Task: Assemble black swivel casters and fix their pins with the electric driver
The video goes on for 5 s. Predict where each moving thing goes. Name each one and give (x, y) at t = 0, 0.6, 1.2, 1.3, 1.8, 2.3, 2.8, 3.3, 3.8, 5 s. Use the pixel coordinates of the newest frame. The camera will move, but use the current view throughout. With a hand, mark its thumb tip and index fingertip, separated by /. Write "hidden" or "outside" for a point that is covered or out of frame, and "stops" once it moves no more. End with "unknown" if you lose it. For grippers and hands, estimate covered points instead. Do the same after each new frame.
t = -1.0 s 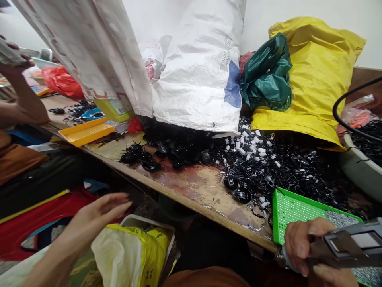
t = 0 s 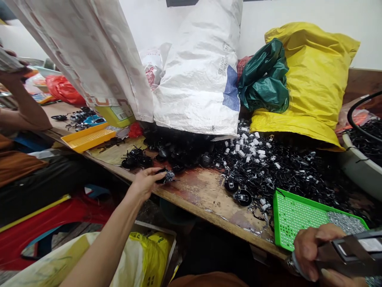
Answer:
grey electric screwdriver: (343, 255) (361, 210) (347, 209) (355, 211) outside outside (362, 218) (353, 218) (374, 230) (381, 231)
black caster assembly with prongs: (165, 177) (240, 222) (256, 236) (258, 238) (255, 233) (259, 240) (260, 242) (261, 240) stops
left hand: (169, 174)/(163, 170) (244, 219)/(241, 213) (263, 240)/(260, 227) (263, 237)/(259, 226) (264, 236)/(261, 223) (267, 247)/(267, 235) (267, 245)/(263, 229) (268, 239)/(264, 227) (271, 241)/(267, 230) (271, 241)/(267, 231)
right hand: (331, 271)/(318, 235) (319, 205)/(336, 193) (314, 200)/(332, 191) (319, 202)/(339, 193) (337, 236)/(350, 214) (315, 249)/(336, 232) (323, 212)/(342, 201) (314, 208)/(334, 198) (320, 215)/(344, 203) (326, 215)/(350, 204)

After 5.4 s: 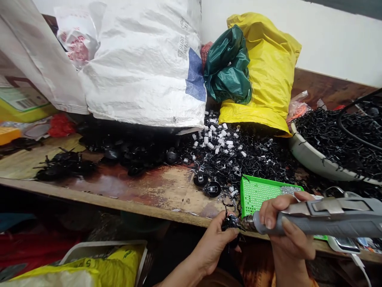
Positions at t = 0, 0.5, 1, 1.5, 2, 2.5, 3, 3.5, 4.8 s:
grey electric screwdriver: (316, 218) (312, 217) (311, 221) (317, 250) (315, 197) (293, 187) (296, 191) (329, 207) (327, 202)
black caster assembly with prongs: (231, 228) (231, 229) (233, 229) (240, 242) (230, 232) (225, 222) (226, 221) (230, 207) (233, 205)
left hand: (243, 229)/(239, 220) (243, 231)/(240, 222) (243, 228)/(243, 224) (252, 251)/(251, 242) (242, 237)/(239, 226) (233, 220)/(232, 211) (235, 217)/(234, 210) (239, 208)/(235, 199) (241, 200)/(238, 196)
right hand: (290, 220)/(301, 197) (281, 220)/(292, 197) (277, 222)/(292, 199) outside/(297, 273) (280, 206)/(291, 186) (269, 187)/(281, 175) (269, 189)/(283, 178) (288, 197)/(309, 185) (290, 196)/(308, 184)

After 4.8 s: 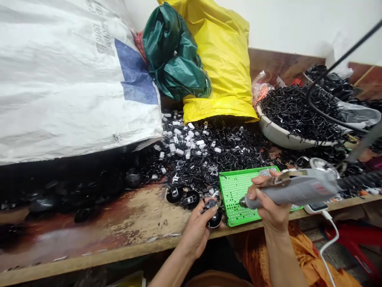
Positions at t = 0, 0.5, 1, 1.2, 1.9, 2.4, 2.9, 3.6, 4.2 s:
grey electric screwdriver: (291, 190) (289, 201) (277, 208) (279, 210) (286, 218) (287, 208) (294, 221) (276, 236) (274, 222)
black caster assembly with prongs: (213, 214) (212, 216) (210, 218) (211, 219) (212, 225) (212, 226) (209, 226) (213, 232) (212, 227)
left hand: (219, 206)/(217, 200) (218, 207)/(217, 204) (218, 209)/(216, 205) (218, 210)/(216, 207) (219, 215)/(217, 212) (216, 219)/(214, 211) (216, 225)/(212, 211) (220, 226)/(218, 217) (218, 222)/(218, 211)
right hand: (260, 192)/(274, 175) (255, 208)/(268, 183) (242, 212)/(256, 185) (243, 215)/(258, 189) (250, 221)/(264, 192) (259, 214)/(270, 185) (270, 227)/(280, 194) (228, 242)/(241, 216) (235, 237)/(245, 200)

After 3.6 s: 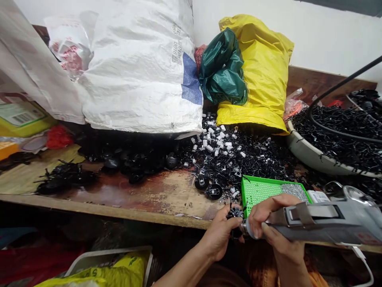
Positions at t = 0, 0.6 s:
grey electric screwdriver: (313, 222) (310, 214)
right hand: (263, 221)/(281, 201) (269, 219)/(282, 192)

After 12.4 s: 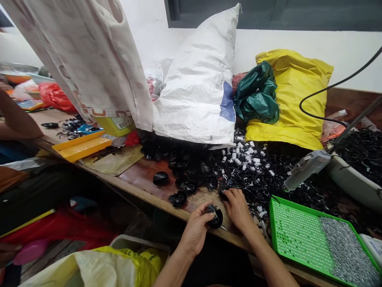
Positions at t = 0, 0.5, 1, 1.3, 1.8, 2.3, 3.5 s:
round black caster with white insert: (214, 216) (210, 213) (223, 220) (228, 219) (232, 218) (236, 221) (237, 225)
round black caster with white insert: (224, 195) (212, 190) stops
thin black pronged piece: hidden (234, 195) (234, 203) (235, 209) (241, 214) (240, 220) (240, 220)
left hand: (215, 212)/(214, 201) (210, 208)/(208, 204) (223, 216)/(222, 208) (229, 216)/(227, 207) (233, 216)/(231, 205) (240, 225)/(240, 212) (240, 227)/(241, 217)
right hand: (227, 200)/(221, 194) (237, 200)/(231, 196) (238, 205)/(235, 203) (238, 217)/(236, 215) (242, 219)/(242, 215) (238, 229)/(235, 218) (241, 233)/(237, 222)

